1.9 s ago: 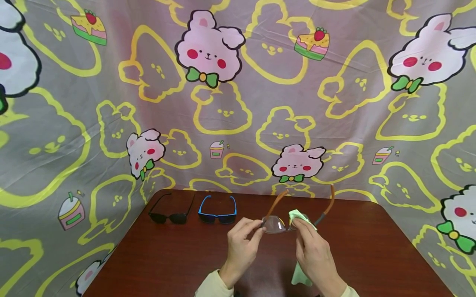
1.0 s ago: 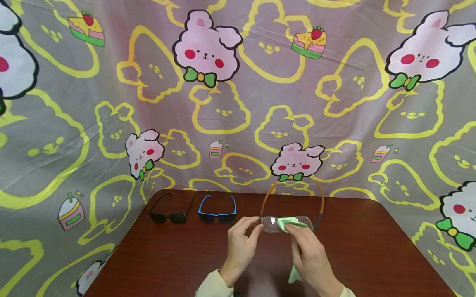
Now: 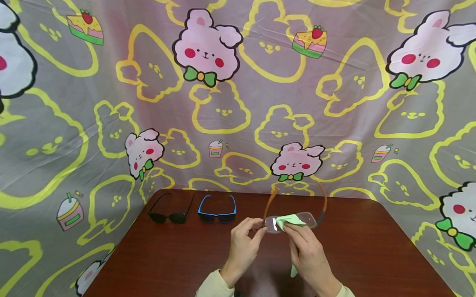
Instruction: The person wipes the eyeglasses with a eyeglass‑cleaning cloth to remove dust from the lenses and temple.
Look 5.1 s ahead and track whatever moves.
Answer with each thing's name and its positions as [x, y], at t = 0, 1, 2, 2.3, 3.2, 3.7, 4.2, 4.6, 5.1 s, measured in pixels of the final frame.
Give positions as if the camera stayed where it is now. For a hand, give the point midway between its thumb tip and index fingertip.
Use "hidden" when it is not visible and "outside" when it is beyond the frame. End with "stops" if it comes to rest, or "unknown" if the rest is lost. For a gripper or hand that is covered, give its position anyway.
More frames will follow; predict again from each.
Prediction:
clear eyeglasses with orange temples: [277, 224] [299, 221] [301, 225] [301, 225] [302, 223] [301, 222] [303, 223] [298, 222] [273, 227]

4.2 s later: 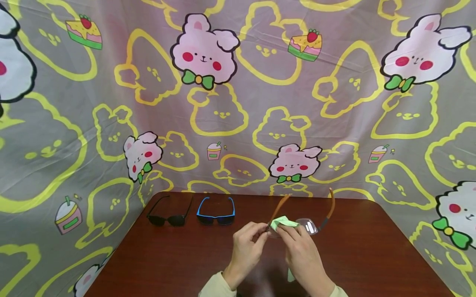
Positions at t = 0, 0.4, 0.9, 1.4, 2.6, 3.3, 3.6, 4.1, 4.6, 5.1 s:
clear eyeglasses with orange temples: [300, 224] [296, 223] [272, 228] [269, 239] [265, 248] [265, 249] [266, 250] stops
light green cleaning cloth: [283, 222] [282, 225] [282, 225] [290, 266] [288, 266] [283, 257] stops
left hand: [270, 230] [268, 228] [261, 223] [261, 226] [270, 233] [270, 233] [271, 234] [274, 237] stops

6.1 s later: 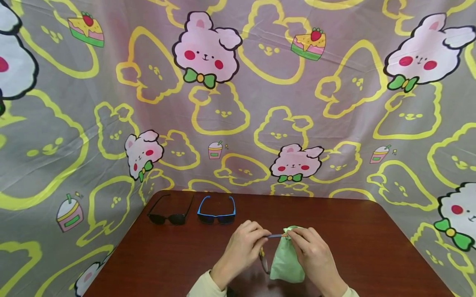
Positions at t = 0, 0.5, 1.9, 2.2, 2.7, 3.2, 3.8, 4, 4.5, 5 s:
clear eyeglasses with orange temples: [262, 255] [260, 255] [257, 256] [255, 255] [254, 256] [244, 256] [223, 273] [219, 277] [214, 274] [213, 273]
light green cleaning cloth: [286, 262] [287, 262] [290, 262] [291, 261] [292, 259] [300, 247] [316, 256] [321, 263] [344, 274] [337, 269]
left hand: [269, 238] [268, 238] [262, 240] [260, 239] [257, 238] [241, 232] [211, 248] [205, 253] [194, 259] [192, 263]
right hand: [289, 236] [292, 235] [297, 233] [299, 233] [301, 232] [315, 228] [329, 240] [333, 245] [338, 251] [332, 245]

